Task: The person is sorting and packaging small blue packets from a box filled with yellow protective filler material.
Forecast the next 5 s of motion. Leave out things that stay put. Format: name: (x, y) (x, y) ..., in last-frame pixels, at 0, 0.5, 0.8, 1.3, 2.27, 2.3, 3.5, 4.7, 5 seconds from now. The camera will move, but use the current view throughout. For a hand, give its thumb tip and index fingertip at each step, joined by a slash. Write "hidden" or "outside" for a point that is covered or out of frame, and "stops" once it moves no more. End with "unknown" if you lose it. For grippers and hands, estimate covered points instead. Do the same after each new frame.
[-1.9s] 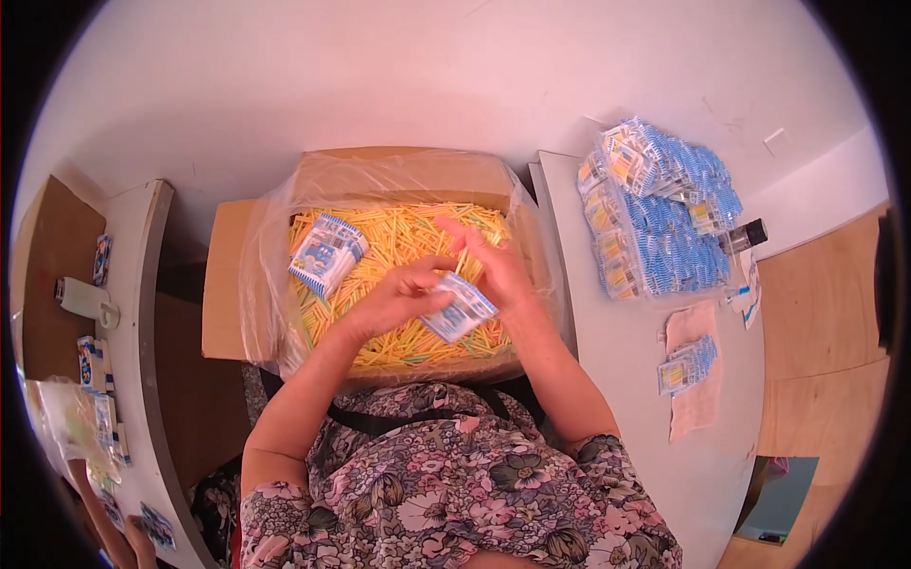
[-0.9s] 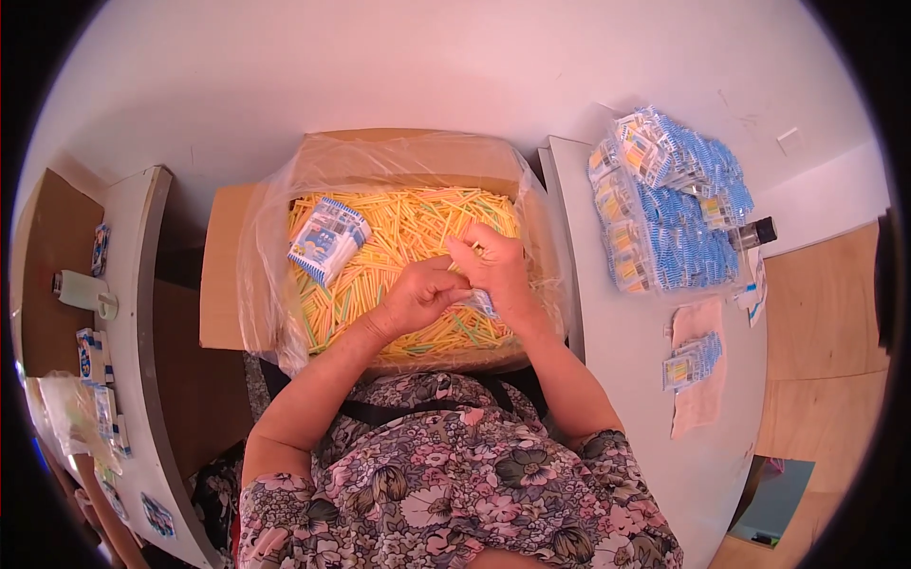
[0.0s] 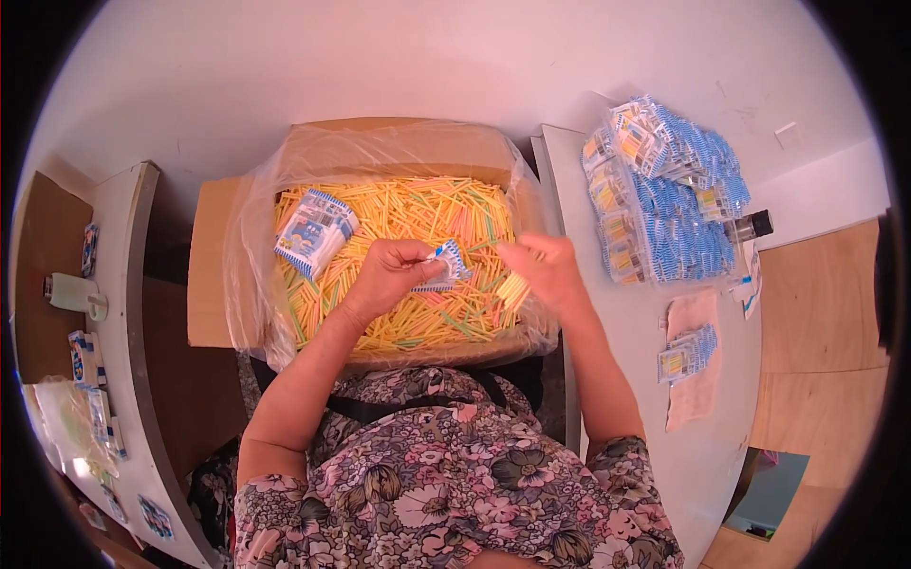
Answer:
blue and white striped packet: (441, 267) (450, 280) (452, 278) (460, 276) (668, 351) (666, 352) (656, 352) stops
blue and white striped packet: (315, 232) (315, 232) (315, 232) (315, 232) (323, 227) (321, 225) (344, 211) (407, 276) (406, 264)
bunch of yellow sticks: (515, 286) (481, 257) (475, 262) (466, 269) hidden hidden hidden hidden hidden
left hand: (438, 268)/(446, 269) (452, 282)/(462, 276) (448, 274)/(459, 269) (449, 274)/(460, 273) (321, 225)/(297, 194) (320, 222)/(296, 192) (333, 205)/(343, 196) (397, 265)/(406, 257) (405, 264)/(417, 257)
right hand: (491, 258)/(499, 270) (456, 224)/(476, 241) (447, 237)/(469, 234) (456, 288)/(465, 245) (694, 347)/(712, 340) (695, 345)/(713, 337) (402, 291)/(388, 280) (425, 283)/(417, 287) (428, 275)/(426, 280)

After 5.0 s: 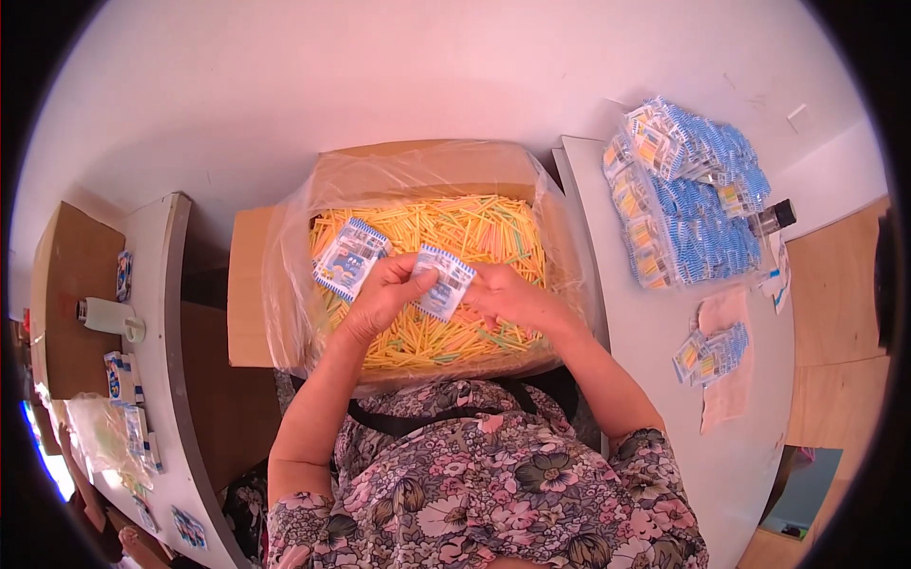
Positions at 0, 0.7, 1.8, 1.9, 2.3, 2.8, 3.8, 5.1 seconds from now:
blue and white striped packet: (441, 282) (472, 310) (466, 320) (472, 322) (457, 286) (463, 293) (459, 272) (712, 361)
bunch of yellow sticks: hidden (473, 255) (470, 260) (469, 270) (480, 276) (494, 285) (459, 280) hidden
left hand: (441, 282)/(452, 275) (462, 303)/(477, 298) (468, 306)/(472, 303) (469, 307)/(473, 303) (453, 286)/(458, 285) (462, 295)/(466, 290) (448, 273)/(460, 270) (577, 344)/(594, 334)
right hand: (463, 291)/(462, 296) (453, 264)/(454, 229) (452, 266)/(466, 255) (446, 270)/(469, 264) (488, 326)/(498, 326) (486, 249)/(498, 265) (473, 258)/(481, 239) (717, 361)/(727, 352)

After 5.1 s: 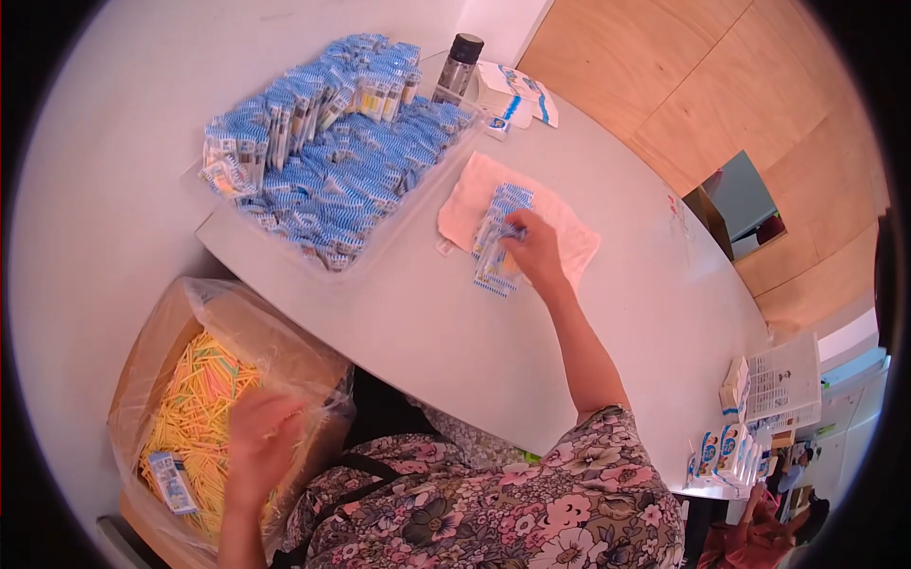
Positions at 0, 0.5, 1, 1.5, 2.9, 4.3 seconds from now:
stack of filled blue packets: (501, 238) (509, 238) (506, 247) (519, 258) (471, 283) (384, 79)
left hand: (309, 418)/(306, 402) (490, 287)/(473, 233) (490, 280)/(471, 215) (515, 286)/(496, 218) (452, 335)/(428, 252) (220, 175)/(212, 173)
right hand: (506, 243)/(508, 225) (515, 194)/(515, 187) (507, 218)/(511, 221) (509, 296)/(520, 237) (480, 294)/(476, 256) (352, 125)/(373, 81)

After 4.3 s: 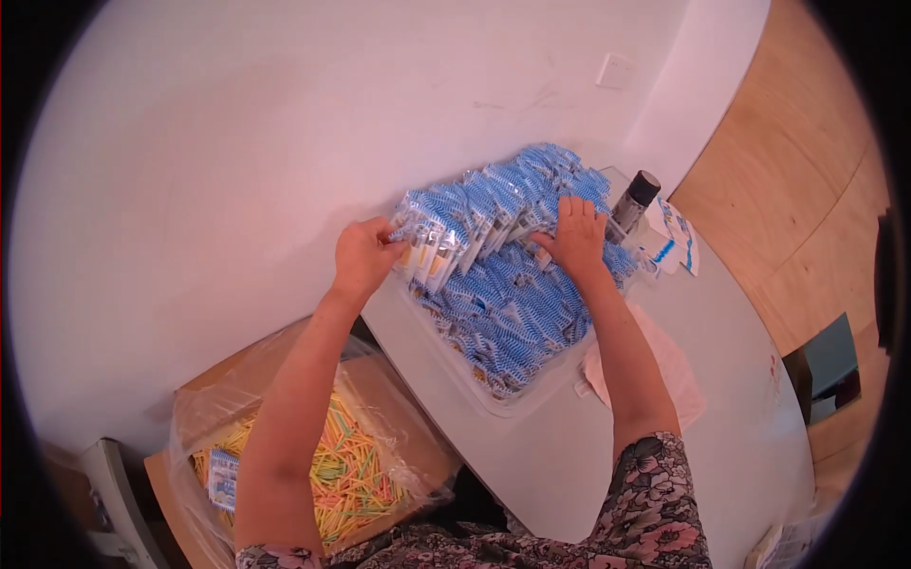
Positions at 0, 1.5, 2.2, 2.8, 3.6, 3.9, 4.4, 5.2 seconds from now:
blue and white striped packet: (223, 479) (223, 479) (223, 479) (223, 479) (226, 480) (220, 484) (232, 447) (238, 442)
stack of filled blue packets: (576, 206) (561, 226) (561, 226) hidden hidden hidden hidden hidden
left hand: (396, 244)/(388, 238) (398, 260)/(391, 258) (416, 268)/(388, 253) (252, 461)/(232, 451) (216, 469)/(209, 467) (225, 481)/(224, 475) (238, 441)/(245, 434) (243, 438)/(247, 428)
right hand: (533, 239)/(562, 201) (397, 246)/(397, 241) (447, 283)/(463, 275) (381, 413)/(397, 406) (272, 476)/(281, 468) (246, 478)/(253, 468) (323, 462)/(327, 445) (339, 460)/(337, 452)

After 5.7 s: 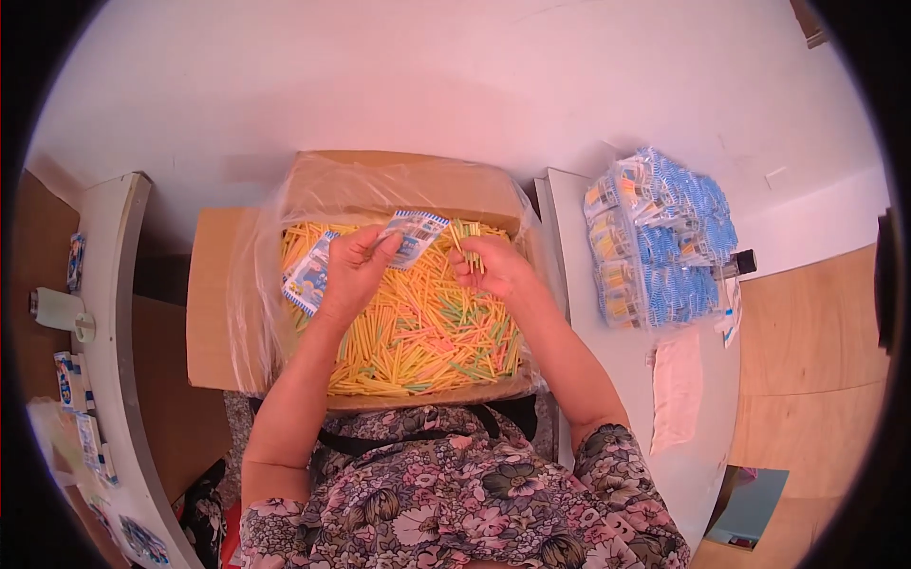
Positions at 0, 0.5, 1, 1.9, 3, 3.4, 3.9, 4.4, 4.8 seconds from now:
blue and white striped packet: (410, 239) (427, 259) (462, 298) (466, 356) (472, 318) (473, 298) (481, 311) (481, 315) (523, 347)
bunch of yellow and green sticks: (468, 248) (477, 259) (525, 274) (509, 284) (533, 317) (534, 317) (537, 316) (483, 312) hidden
left hand: (398, 241)/(406, 232) (412, 255)/(421, 252) (445, 289)/(452, 289) (464, 342)/(465, 339) (456, 306)/(460, 307) (458, 290)/(466, 293) (464, 313)/(468, 308) (462, 313)/(470, 305) (436, 306)/(444, 301)
right hand: (460, 238)/(454, 244) (458, 260)/(465, 271) (518, 256)/(511, 276) (504, 268)/(489, 273) (521, 289)/(529, 302) (488, 351)/(500, 350) (518, 288)/(522, 300) (484, 295)/(492, 284) (542, 348)/(546, 335)

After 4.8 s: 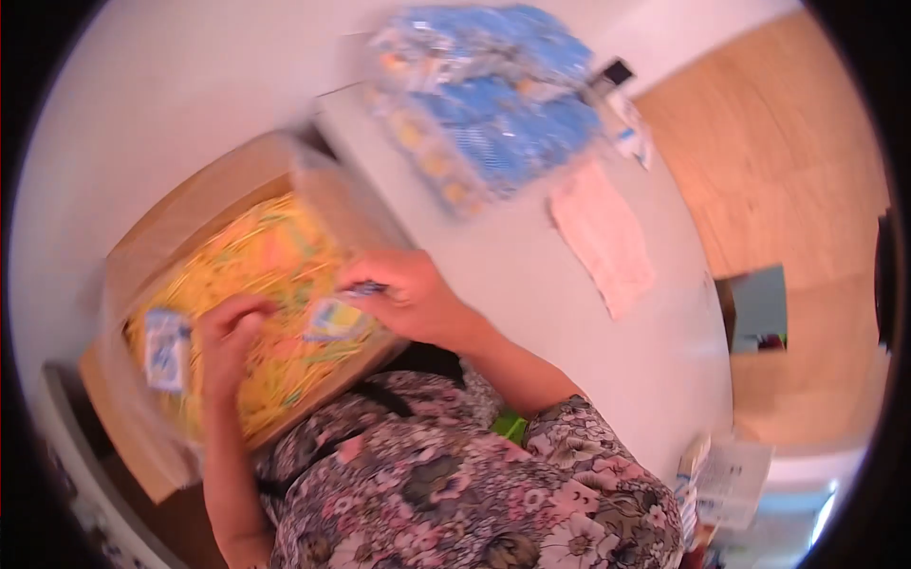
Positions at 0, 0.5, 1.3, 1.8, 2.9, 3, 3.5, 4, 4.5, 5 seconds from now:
blue and white striped packet: (339, 313) (619, 225) (605, 226) (584, 229) stops
blue and white striped packet: hidden hidden (160, 341) (191, 264) (266, 308) (283, 314) (295, 319) (298, 321) (255, 288) (271, 288)
bunch of yellow and pink sticks: hidden hidden hidden hidden (280, 228) (268, 245) (244, 270) (273, 251) (325, 274) (280, 253)
left hand: (256, 315)/(264, 305) (176, 316)/(171, 309) (140, 349)/(135, 345) (188, 266)/(199, 256) (263, 301)/(268, 291) (277, 305)/(281, 293) (290, 308)/(291, 298) (293, 306)/(297, 296) (248, 283)/(257, 285) (265, 292)/(270, 280)
right hand: (367, 300)/(361, 284) (622, 209)/(636, 197) (552, 196)/(554, 179) (292, 230)/(284, 227) (282, 250)/(284, 242) (269, 269)/(271, 263) (247, 265)/(233, 252) (250, 261)/(268, 254) (300, 263)/(313, 263) (250, 232)/(273, 235)

